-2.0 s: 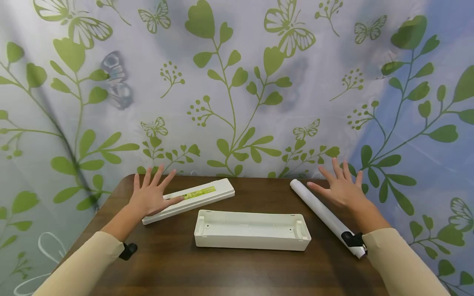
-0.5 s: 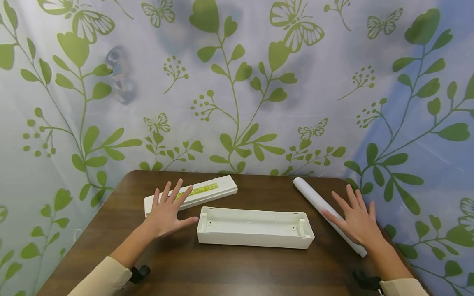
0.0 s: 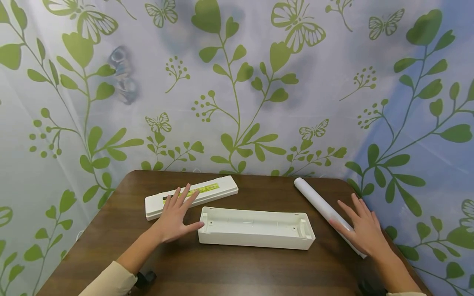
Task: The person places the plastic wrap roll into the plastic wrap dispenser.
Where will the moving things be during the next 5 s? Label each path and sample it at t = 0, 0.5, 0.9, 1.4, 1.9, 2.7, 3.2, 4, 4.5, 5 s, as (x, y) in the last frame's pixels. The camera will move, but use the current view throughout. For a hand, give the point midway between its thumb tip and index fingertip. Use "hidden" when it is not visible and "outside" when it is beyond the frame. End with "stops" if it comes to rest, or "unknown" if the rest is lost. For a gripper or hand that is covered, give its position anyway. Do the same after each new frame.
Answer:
left hand: (203, 208) (208, 213) (209, 216) (211, 220) stops
right hand: (340, 212) (348, 217) (351, 219) (351, 224) (348, 227) (346, 228) (346, 228) (346, 230) (343, 228) (341, 225)

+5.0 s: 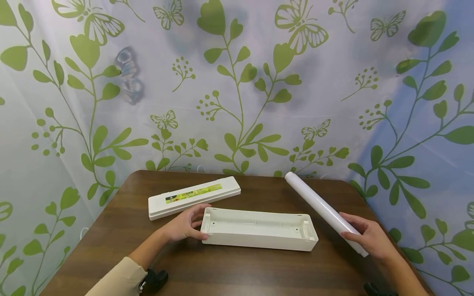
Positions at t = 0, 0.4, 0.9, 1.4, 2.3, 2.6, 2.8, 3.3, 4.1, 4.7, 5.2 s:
white plastic wrap roll: (326, 212) (321, 208) (313, 204) (300, 201) (279, 203) (274, 206) (272, 207) (266, 212) (260, 219) (258, 222) (258, 224)
right hand: (344, 224) (341, 221) (334, 217) (322, 215) (305, 214) (302, 216) (300, 217) (297, 218) (290, 222) (288, 224) (287, 225)

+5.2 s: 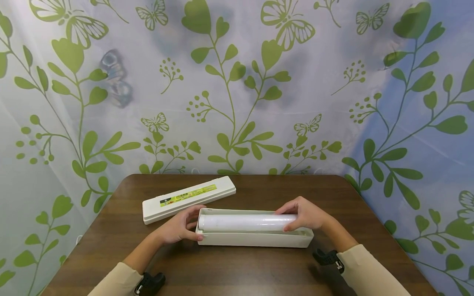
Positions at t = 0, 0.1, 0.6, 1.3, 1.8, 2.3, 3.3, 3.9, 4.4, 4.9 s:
right hand: (283, 223) (283, 223) (282, 224) (282, 227) (282, 227) (281, 228) (299, 218) (305, 214) (307, 217) (307, 221)

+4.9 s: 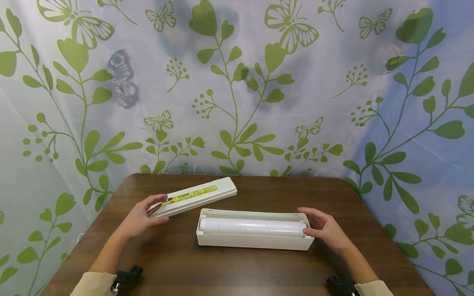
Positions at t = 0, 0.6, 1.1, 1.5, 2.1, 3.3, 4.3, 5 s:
left hand: (170, 208) (156, 205) (154, 205) (155, 206) (156, 208) (157, 211) stops

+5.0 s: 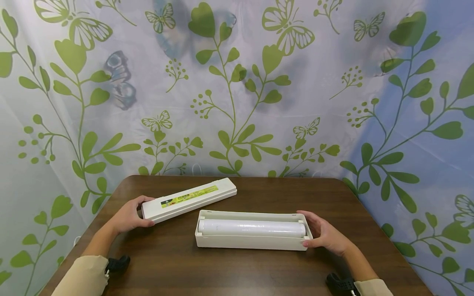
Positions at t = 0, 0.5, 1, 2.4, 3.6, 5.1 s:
white dispenser lid with yellow-green label: (190, 198) (191, 197) (193, 195) (204, 187) (227, 186) (240, 195)
left hand: (157, 212) (159, 211) (160, 208) (169, 201) (186, 199) (196, 204)

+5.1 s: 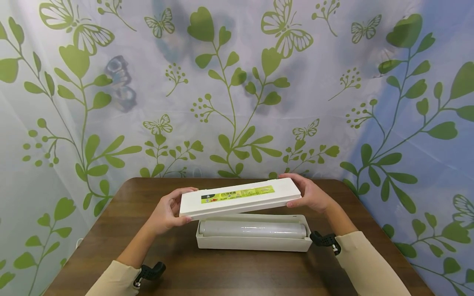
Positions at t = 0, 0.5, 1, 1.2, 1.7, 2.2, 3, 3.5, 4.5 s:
white dispenser lid with yellow-green label: (240, 197) (242, 196) (246, 197) (247, 198) (250, 204) (252, 210) (254, 215) (256, 217) (255, 219)
left hand: (196, 205) (198, 204) (201, 205) (202, 205) (204, 208) (207, 213) (210, 217) (211, 220) (211, 222)
right hand: (287, 191) (289, 194) (293, 196) (295, 198) (298, 206) (300, 213) (301, 219) (302, 221) (302, 224)

